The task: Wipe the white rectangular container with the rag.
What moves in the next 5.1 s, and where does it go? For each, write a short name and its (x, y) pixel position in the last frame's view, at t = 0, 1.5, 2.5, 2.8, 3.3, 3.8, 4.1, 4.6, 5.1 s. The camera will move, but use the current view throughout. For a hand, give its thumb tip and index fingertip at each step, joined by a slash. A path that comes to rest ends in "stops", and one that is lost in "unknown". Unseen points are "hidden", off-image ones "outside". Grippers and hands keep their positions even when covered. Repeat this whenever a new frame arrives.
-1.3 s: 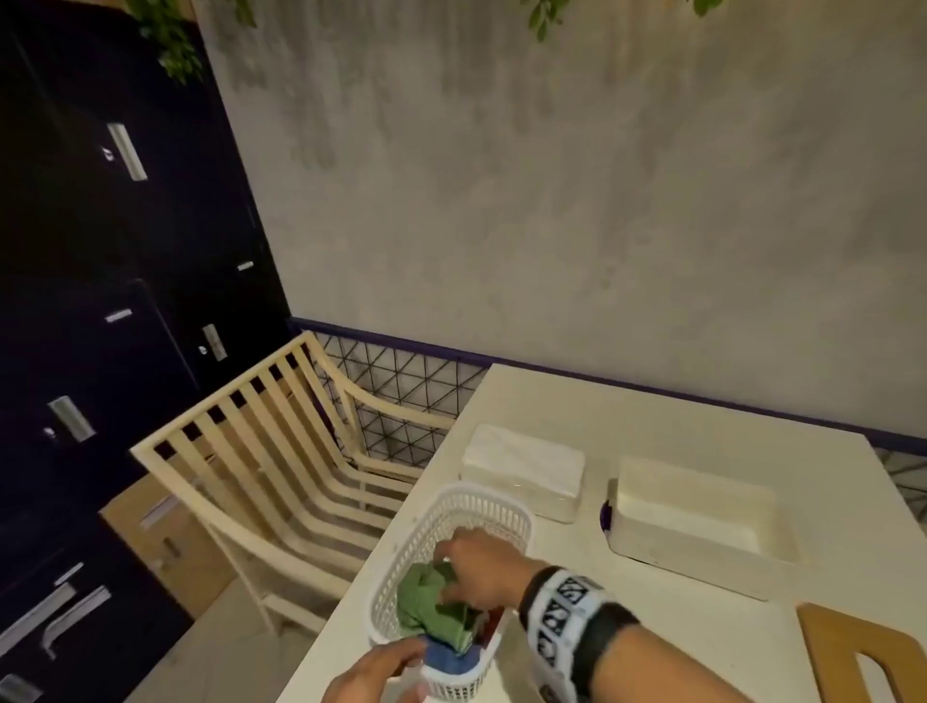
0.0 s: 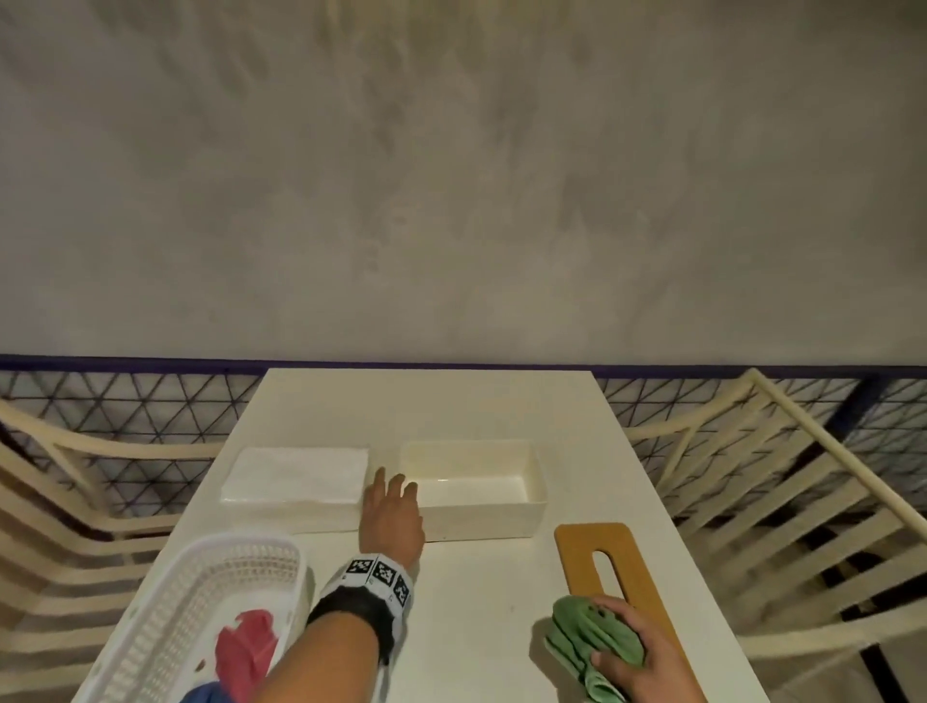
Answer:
green rag: (589, 642) (425, 577) (454, 591) (449, 576) (511, 526) (435, 554) (449, 507) (572, 498) (466, 576)
white rectangular container: (469, 490) (457, 483) (470, 497) (468, 530) (469, 574) (470, 489) (482, 530) (493, 487) (444, 538)
left hand: (411, 506)/(412, 473) (399, 581)/(423, 597) (407, 582)/(423, 581) (413, 575)/(426, 583) (431, 604)/(437, 595) (404, 536)/(423, 539) (420, 550)/(434, 548) (457, 636)/(476, 597) (442, 571)/(465, 532)
right hand: (587, 665)/(577, 612) (442, 606)/(405, 560) (456, 611)/(437, 577) (468, 601)/(433, 564) (533, 532)/(501, 499) (449, 592)/(423, 571) (455, 543)/(424, 513) (575, 496)/(572, 457) (481, 590)/(454, 540)

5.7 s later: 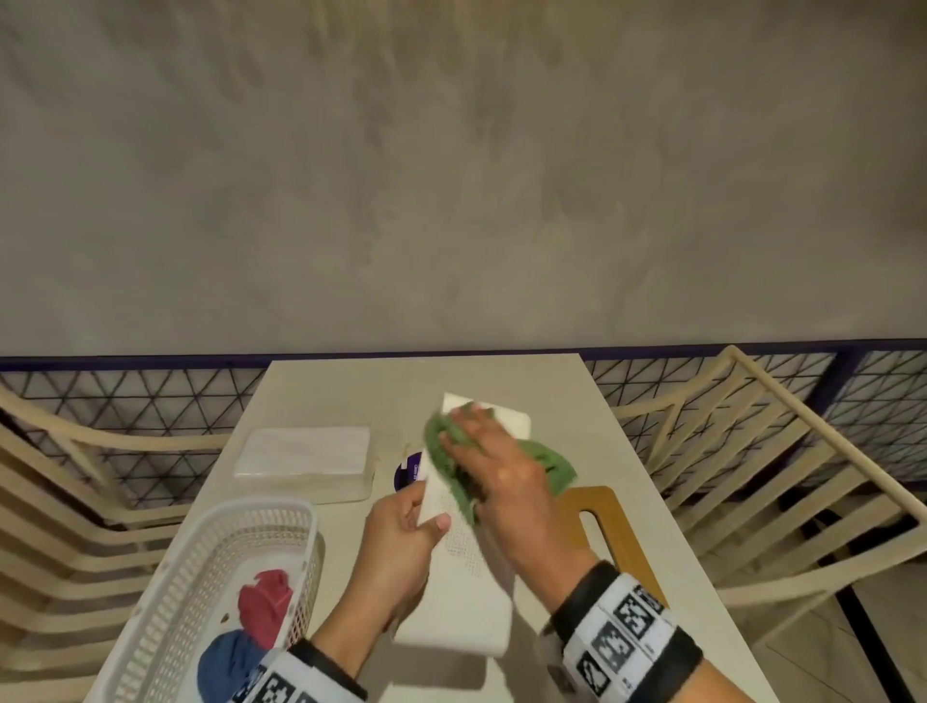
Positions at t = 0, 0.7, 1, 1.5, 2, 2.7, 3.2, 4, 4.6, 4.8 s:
green rag: (485, 457) (487, 463) (497, 440) (484, 473) (472, 394) (523, 433) (498, 469) (451, 432) (478, 432) (434, 464)
white rectangular container: (463, 529) (467, 511) (475, 514) (438, 483) (463, 486) (474, 487) (434, 541) (460, 510) (456, 510) (443, 500)
left hand: (447, 519)/(464, 492) (444, 505)/(459, 476) (453, 500)/(470, 474) (421, 481)/(438, 459) (440, 479)/(458, 456) (460, 499)/(466, 443) (450, 457)/(429, 474) (443, 501)/(452, 500) (427, 508)/(438, 503) (409, 491)/(425, 485)
right hand: (454, 478)/(443, 437) (449, 487)/(440, 452) (456, 457)/(445, 420) (492, 478)/(475, 456) (466, 403)/(457, 382) (543, 430)/(518, 400) (522, 465)/(493, 436) (472, 452)/(440, 431) (495, 439)/(464, 417) (470, 482)/(422, 457)

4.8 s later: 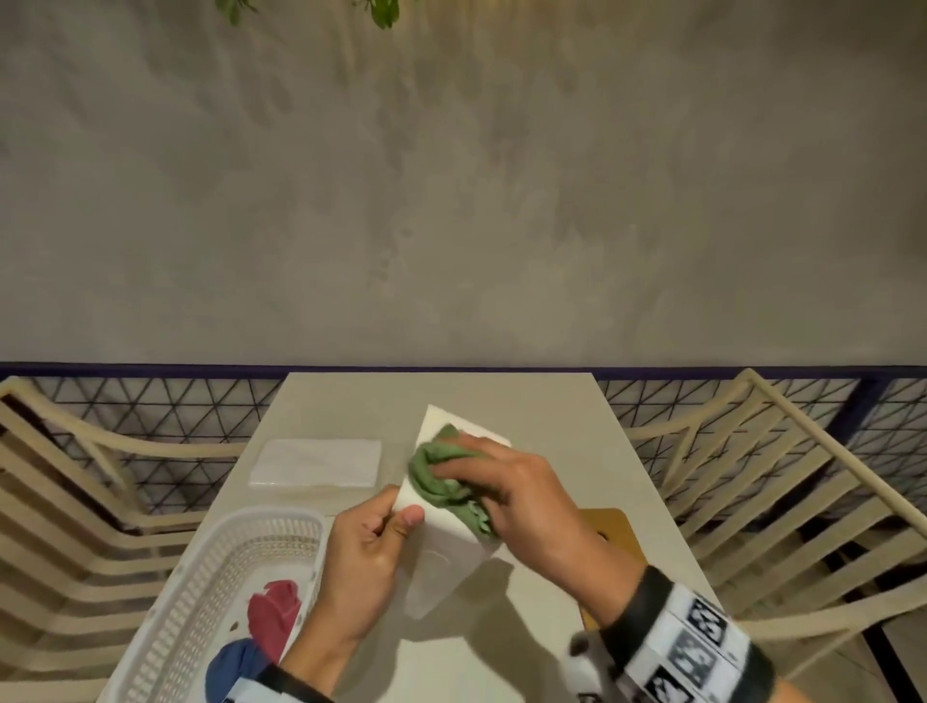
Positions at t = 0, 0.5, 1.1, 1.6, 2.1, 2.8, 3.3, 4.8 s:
green rag: (445, 478) (476, 442) (490, 490) (453, 443) (551, 483) (478, 492) (500, 496) (535, 469)
white rectangular container: (452, 515) (469, 532) (441, 503) (453, 516) (484, 498) (483, 455) (455, 490) (486, 387)
left hand: (420, 504)/(435, 499) (446, 522)/(453, 521) (419, 500)/(431, 495) (430, 490)/(443, 491) (469, 483)/(466, 464) (466, 513)/(493, 512) (462, 570)/(466, 563) (450, 470)/(481, 417)
right hand: (479, 498)/(433, 471) (493, 442)/(461, 422) (513, 495)/(475, 470) (478, 470)/(441, 445) (542, 468)/(553, 434) (486, 508)/(453, 477) (521, 494)/(479, 467) (519, 451)/(551, 413)

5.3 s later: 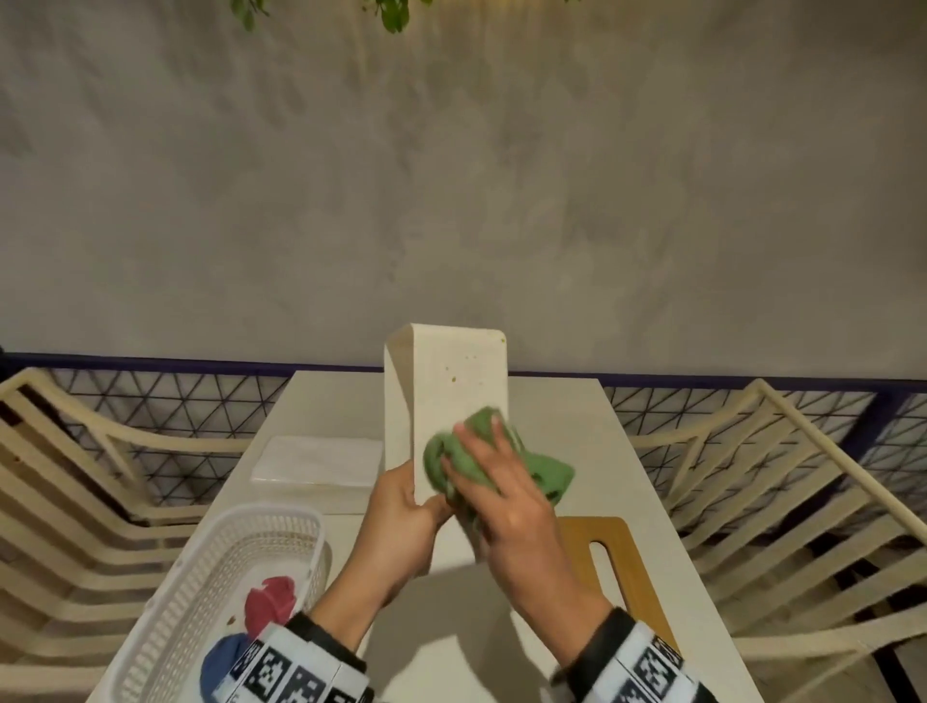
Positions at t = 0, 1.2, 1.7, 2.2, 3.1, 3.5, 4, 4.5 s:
green rag: (490, 461) (478, 460) (480, 427) (475, 485) (483, 498) (452, 486) (476, 452) (433, 440)
white rectangular container: (445, 428) (450, 512) (468, 546) (449, 506) (447, 565) (439, 469) (442, 485) (434, 511)
left hand: (458, 495)/(471, 471) (453, 555)/(459, 520) (468, 576)/(475, 543) (454, 556)/(458, 520) (447, 481)/(451, 499) (429, 519)/(443, 530) (448, 531)/(459, 513) (434, 518)/(443, 515)
right hand: (458, 504)/(447, 447) (480, 483)/(470, 454) (461, 446)/(446, 422) (449, 527)/(424, 505) (495, 528)/(467, 494) (437, 524)/(399, 506) (488, 475)/(464, 442) (441, 468)/(414, 444)

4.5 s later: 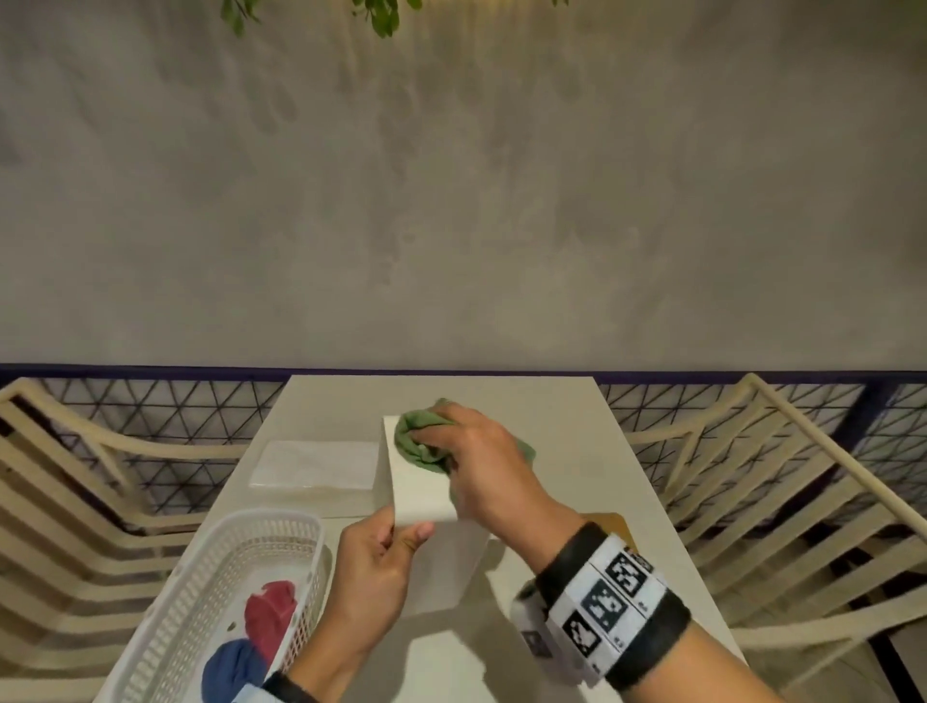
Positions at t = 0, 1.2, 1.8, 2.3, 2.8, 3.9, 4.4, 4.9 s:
green rag: (429, 439) (479, 446) (467, 445) (444, 448) (519, 503) (469, 448) (470, 446) (492, 464)
white rectangular container: (432, 510) (462, 528) (432, 481) (418, 446) (442, 444) (460, 444) (455, 444) (468, 504)
left hand: (432, 517)/(440, 514) (456, 542)/(476, 482) (426, 532)/(442, 491) (411, 519)/(432, 490) (427, 529)/(439, 493) (468, 533)/(471, 505) (444, 535)/(457, 514) (445, 581)/(463, 560)
right hand: (438, 467)/(410, 444) (477, 488)/(463, 439) (468, 470)/(453, 438) (462, 461)/(423, 438) (521, 455)/(524, 427) (470, 478)/(461, 445) (440, 478)/(422, 450) (493, 494)/(470, 465)

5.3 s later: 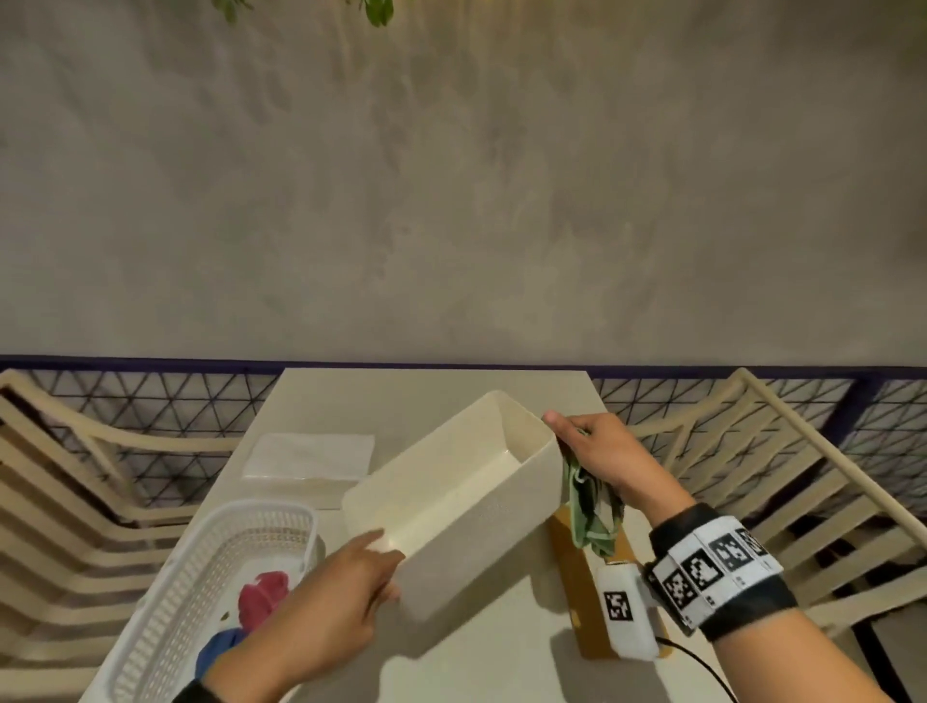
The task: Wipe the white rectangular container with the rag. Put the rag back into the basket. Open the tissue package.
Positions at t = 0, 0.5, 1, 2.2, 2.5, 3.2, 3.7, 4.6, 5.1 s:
green rag: (591, 504) (563, 607) (558, 615) (208, 621) (225, 650) (220, 631) stops
white rectangular container: (455, 502) (458, 534) (459, 548) (456, 526) stops
plastic-wrapped white tissue package: (309, 467) (309, 467) (309, 467) (309, 467) (309, 467) (316, 461) (310, 415) (450, 623) (444, 648)
left hand: (394, 573)/(397, 595) (381, 577)/(393, 588) (379, 594)/(393, 603) (165, 608)/(177, 589) (227, 585)/(225, 565) (274, 461)/(267, 458) (279, 402)/(256, 389) outside/(431, 671) (446, 597)/(447, 551)
right hand: (540, 410)/(539, 443) (535, 541)/(550, 538) (535, 541)/(552, 542) (241, 589)/(227, 584) (251, 604)/(246, 597) (337, 459)/(384, 444) (353, 386)/(375, 392) (411, 673)/(446, 584) (444, 609)/(450, 538)

